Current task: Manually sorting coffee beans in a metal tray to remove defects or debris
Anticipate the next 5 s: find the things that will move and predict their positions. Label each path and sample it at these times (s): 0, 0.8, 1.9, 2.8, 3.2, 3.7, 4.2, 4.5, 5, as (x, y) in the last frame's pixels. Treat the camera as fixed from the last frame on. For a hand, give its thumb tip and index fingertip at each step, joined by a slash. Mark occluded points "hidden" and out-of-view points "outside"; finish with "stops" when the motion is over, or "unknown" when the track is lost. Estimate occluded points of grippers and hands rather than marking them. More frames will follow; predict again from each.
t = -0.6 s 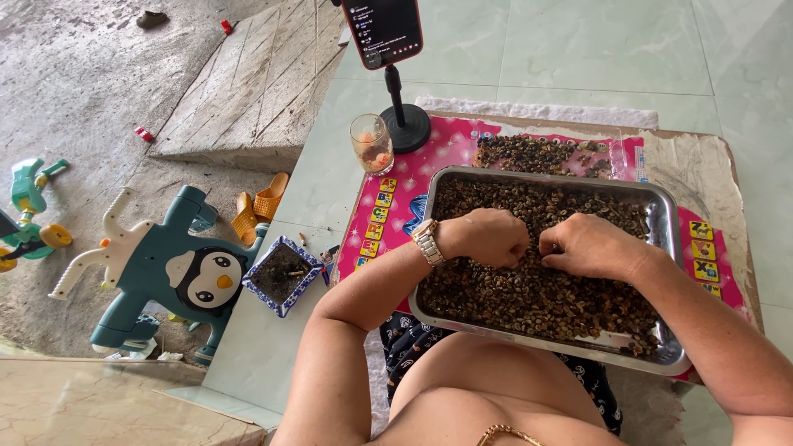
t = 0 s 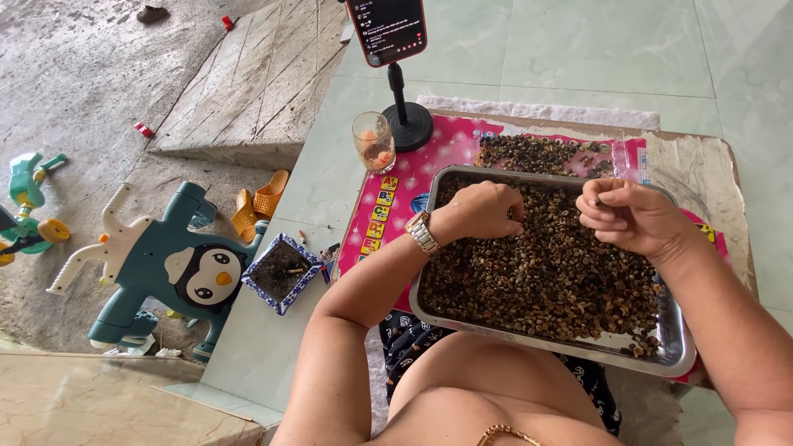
small handful of dark coffee beans: (598, 202) hidden (593, 223) (596, 218) (598, 216) (595, 218) (592, 220) (591, 221) hidden
left hand: (517, 229)/(514, 220) (520, 225)/(517, 225) (524, 232)/(517, 230) (528, 217)/(522, 226) (503, 235)/(503, 232) (531, 216)/(514, 226) (520, 211)/(529, 212) (517, 243)/(522, 235) (524, 234)/(516, 235)
right hand: (599, 201)/(594, 205) (550, 254)/(549, 249) (582, 216)/(579, 215) (541, 244)/(549, 250) (578, 202)/(591, 213) (545, 248)/(542, 230) (558, 226)/(562, 233) (570, 200)/(576, 215) (545, 259)/(542, 250)

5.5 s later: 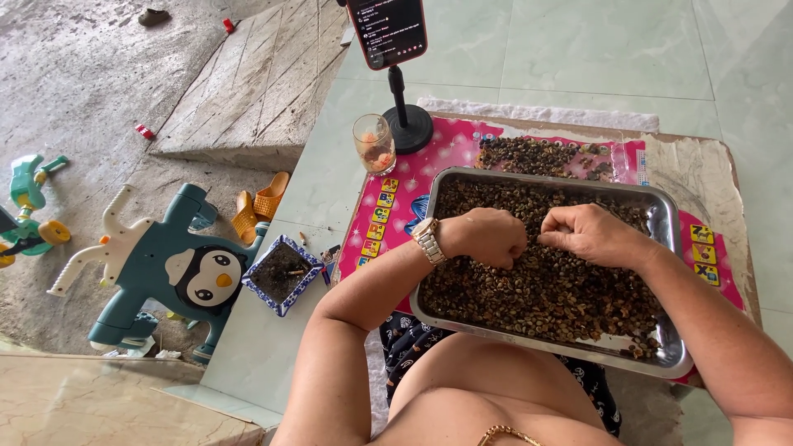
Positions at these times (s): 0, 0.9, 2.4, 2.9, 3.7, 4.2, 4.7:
left hand: (509, 263)/(498, 257) (519, 248)/(522, 237) (527, 257)/(524, 251) (537, 253)/(530, 254) (515, 248)/(521, 241) (516, 258)/(504, 255) (529, 186)/(513, 207)
right hand: (537, 244)/(552, 251) (539, 253)/(540, 248) (541, 261)/(535, 252) (541, 253)/(540, 244) (542, 283)/(532, 262) (539, 252)/(542, 252) (579, 210)/(578, 216)

